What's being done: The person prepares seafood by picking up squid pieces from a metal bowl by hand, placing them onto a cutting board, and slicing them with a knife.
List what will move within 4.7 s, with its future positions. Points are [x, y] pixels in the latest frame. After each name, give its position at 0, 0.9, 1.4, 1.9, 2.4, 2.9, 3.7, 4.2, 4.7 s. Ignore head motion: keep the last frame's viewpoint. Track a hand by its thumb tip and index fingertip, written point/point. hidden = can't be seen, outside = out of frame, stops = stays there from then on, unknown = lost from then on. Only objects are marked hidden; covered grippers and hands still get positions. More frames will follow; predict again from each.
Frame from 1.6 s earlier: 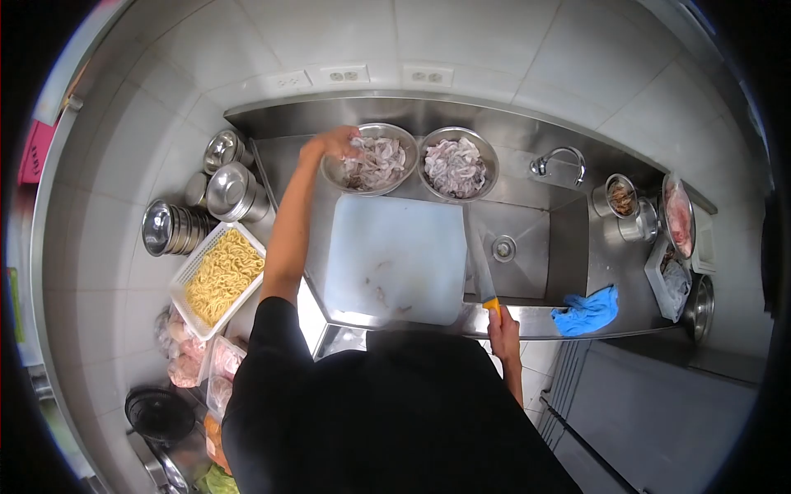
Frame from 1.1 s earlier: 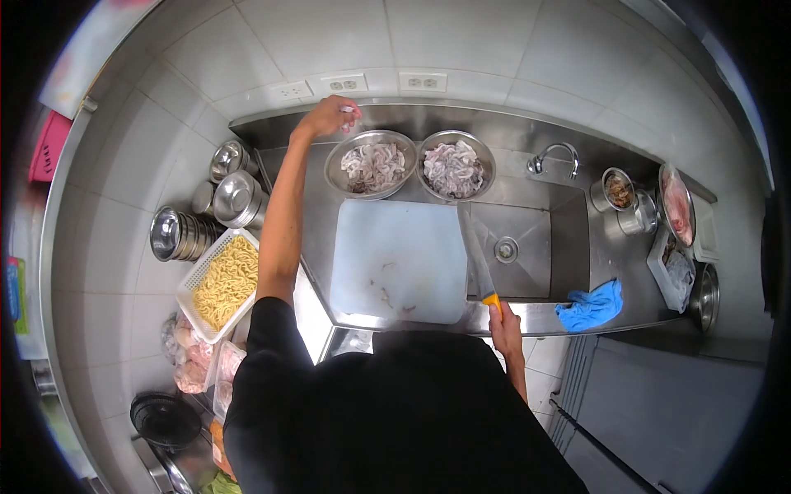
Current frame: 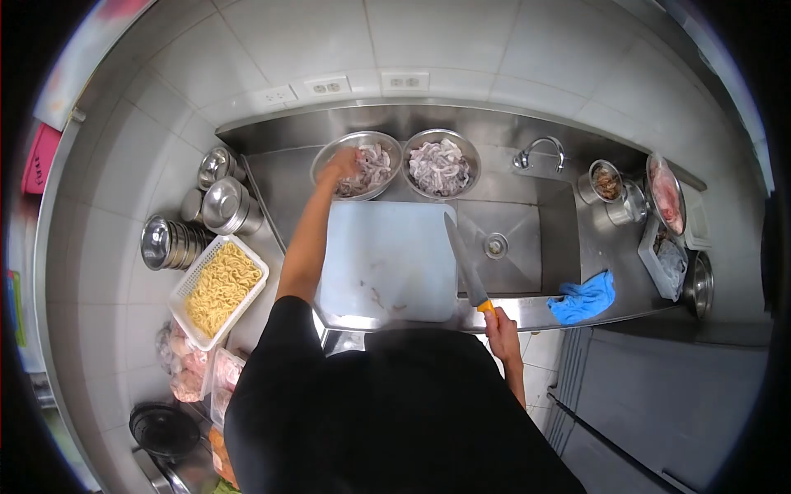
knife with yellow handle: [472, 278] [478, 275] [462, 286] [455, 266] [463, 270] [473, 265] [443, 297] [436, 279] [398, 284]
raw squid tentacle piece: hidden [372, 182] [388, 256] [380, 238] [385, 243] [391, 228] [370, 263] [388, 262] [385, 268]
left hand: [358, 167]/[359, 160] [355, 184]/[355, 186] [374, 271]/[372, 254] [390, 231]/[386, 226] [389, 248]/[384, 238] [388, 234]/[384, 218] [371, 277]/[369, 268] [379, 266]/[378, 262] [375, 277]/[373, 276]
right hand: [489, 311]/[490, 320] [494, 307]/[494, 312] [478, 313]/[487, 311] [467, 292]/[478, 291] [476, 299]/[487, 299] [484, 297]/[494, 296] [464, 328]/[473, 323] [453, 312]/[466, 307] [418, 312]/[426, 307]

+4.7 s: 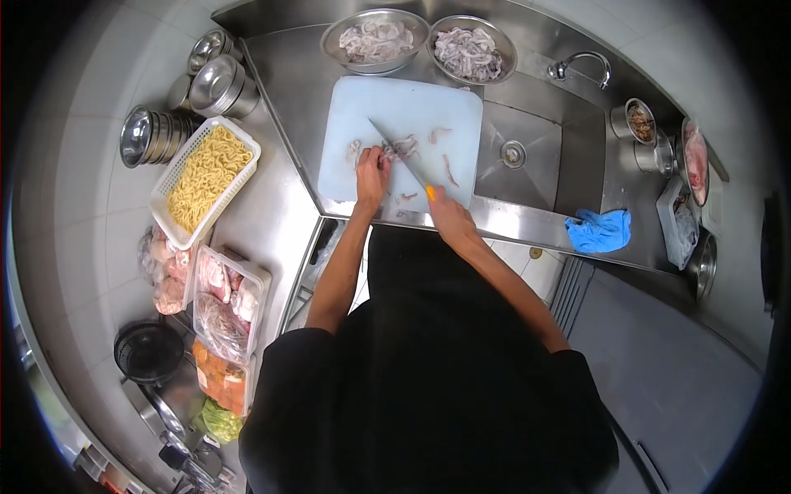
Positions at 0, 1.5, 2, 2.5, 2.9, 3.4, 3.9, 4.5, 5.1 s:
knife with yellow handle: [412, 168] [511, 94] [515, 96] [542, 112] [515, 114] [515, 126] [530, 124] [449, 153] [489, 186]
raw squid tentacle piece: [398, 149] [471, 48] hidden hidden hidden hidden hidden hidden hidden
raw squid tentacle piece: hidden hidden hidden hidden hidden [381, 17] outside [393, 143] [407, 111]
left hand: [385, 158]/[382, 157] [463, 61]/[461, 42] [427, 176]/[432, 170] [426, 21]/[427, 12] [399, 37]/[398, 28] [378, 6]/[382, 5] outside [392, 161]/[400, 142] [411, 118]/[412, 111]
right hand: [432, 203]/[440, 199] [519, 125]/[532, 130] [529, 130]/[536, 138] [555, 156]/[553, 169] [529, 161]/[530, 177] [529, 172]/[531, 186] [543, 176]/[542, 189] [466, 190]/[480, 188] [508, 229]/[519, 226]

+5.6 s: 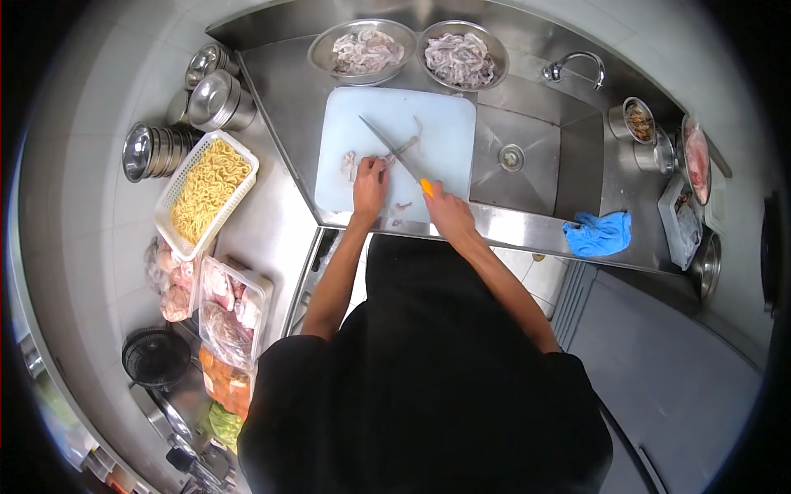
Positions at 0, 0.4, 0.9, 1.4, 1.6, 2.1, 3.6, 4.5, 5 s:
knife with yellow handle: [405, 163] [454, 205] [419, 177] [443, 147] [488, 89] [494, 107] [513, 138] [493, 152] [432, 175]
raw squid tentacle piece: [387, 159] [373, 161] [378, 161] [405, 110] [446, 50] hidden hidden hidden hidden
raw squid tentacle piece: hidden hidden hidden hidden hidden hidden [350, 42] [393, 141] [386, 149]
left hand: [383, 172]/[384, 163] [369, 169]/[367, 158] [384, 173]/[366, 153] [414, 115]/[406, 95] [446, 61]/[443, 41] [375, 48]/[378, 43] [344, 48]/[349, 42] [392, 141]/[393, 132] [383, 158]/[385, 154]
right hand: [427, 200]/[438, 195] [482, 234]/[491, 229] [443, 200]/[452, 199] [466, 179]/[473, 182] [507, 129]/[518, 138] [516, 144]/[523, 156] [530, 186]/[529, 206] [505, 197]/[517, 195] [454, 208]/[464, 204]

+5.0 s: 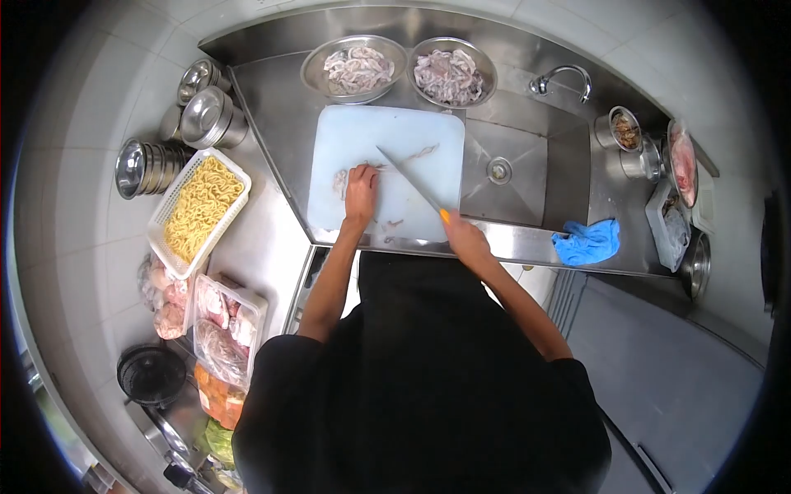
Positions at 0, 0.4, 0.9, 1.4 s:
knife with yellow handle: [423, 193] [473, 198] [426, 193] [495, 105]
raw squid tentacle piece: [377, 168] [398, 162] [400, 163] [436, 54]
left hand: [375, 177]/[376, 173] [387, 162]/[387, 157] [402, 173]/[396, 154] [430, 58]/[429, 42]
right hand: [444, 224]/[454, 220] [488, 229]/[493, 230] [445, 218]/[449, 221] [514, 144]/[528, 140]

